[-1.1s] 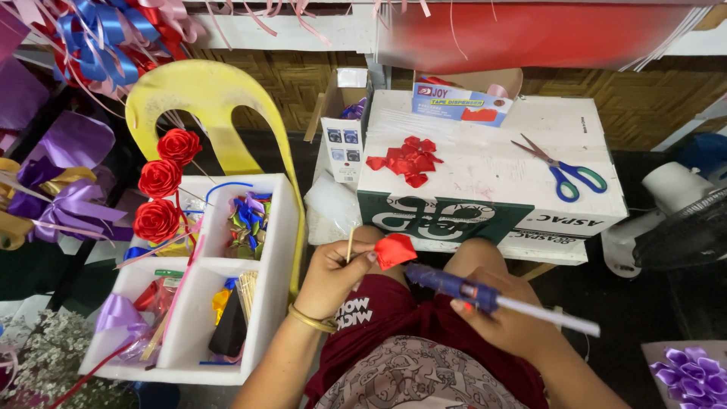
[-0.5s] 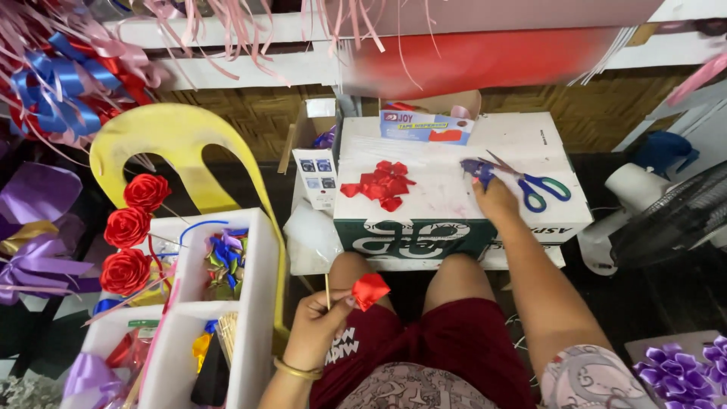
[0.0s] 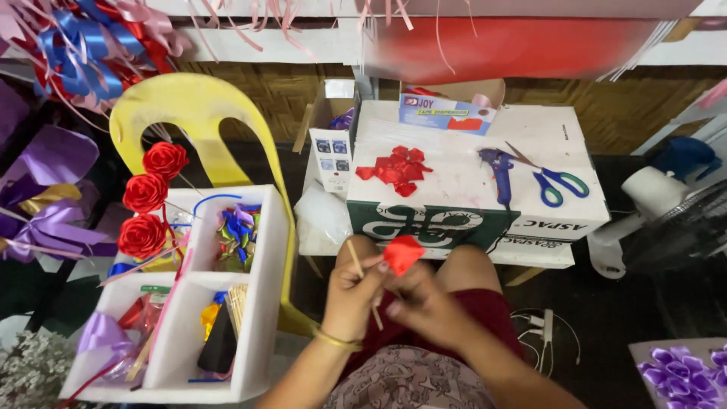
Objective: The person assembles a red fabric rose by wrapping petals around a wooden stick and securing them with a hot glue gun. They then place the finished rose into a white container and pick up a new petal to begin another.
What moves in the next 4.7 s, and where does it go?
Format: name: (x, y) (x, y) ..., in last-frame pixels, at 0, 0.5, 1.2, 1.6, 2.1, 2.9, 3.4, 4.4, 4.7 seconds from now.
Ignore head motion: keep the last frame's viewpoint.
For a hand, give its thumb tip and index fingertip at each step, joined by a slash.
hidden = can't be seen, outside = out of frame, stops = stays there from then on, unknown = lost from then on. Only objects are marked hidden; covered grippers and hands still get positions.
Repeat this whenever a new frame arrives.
red satin petal: (402, 253) (370, 246) (380, 250) (383, 249) (370, 290) (374, 296) (376, 294) (381, 287) (382, 290)
thin wooden stick: (366, 284) (414, 297) (410, 285) (412, 283) (408, 313) (415, 314) (418, 314) stops
left hand: (386, 266)/(389, 259) (354, 265)/(355, 255) (363, 272)/(368, 262) (368, 272)/(371, 251) (378, 319)/(371, 318) (390, 315)/(393, 307) (393, 312)/(389, 315) (384, 307)/(390, 311) (389, 306)/(390, 314)
right hand: (390, 308)/(392, 286) (445, 315)/(434, 300) (440, 309)/(429, 291) (443, 309)/(433, 287) (451, 327)/(431, 310) (459, 335)/(432, 316) (463, 334)/(436, 313) (468, 332)/(442, 311) (470, 331)/(444, 311)

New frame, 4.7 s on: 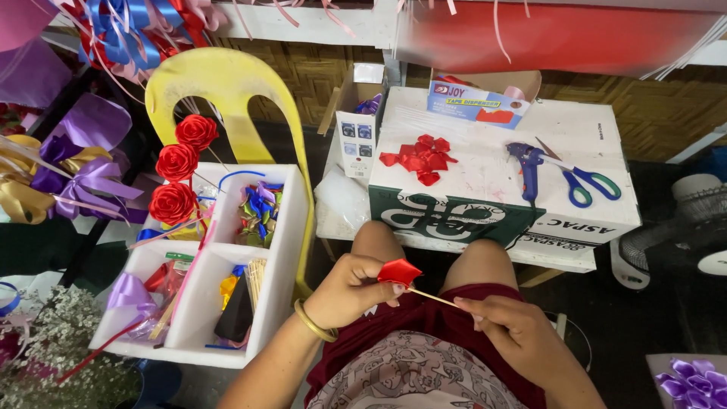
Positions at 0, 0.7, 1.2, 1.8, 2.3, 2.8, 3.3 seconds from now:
red satin petal: (399, 273) (400, 273) (400, 272) (401, 271) (400, 270) (400, 271) (422, 244)
thin wooden stick: (435, 298) (436, 299) (436, 299) (435, 299) (435, 299) (435, 299) (451, 283)
left hand: (405, 288)/(405, 296) (406, 287)/(407, 293) (407, 288)/(408, 293) (407, 286)/(411, 289) (405, 286)/(410, 291) (406, 287)/(410, 290) (402, 278)/(407, 278)
right hand: (483, 322)/(458, 300) (482, 323)/(458, 301) (481, 324)/(458, 301) (480, 324)/(458, 300) (480, 324)/(457, 301) (479, 325)/(456, 302) (486, 309)/(469, 288)

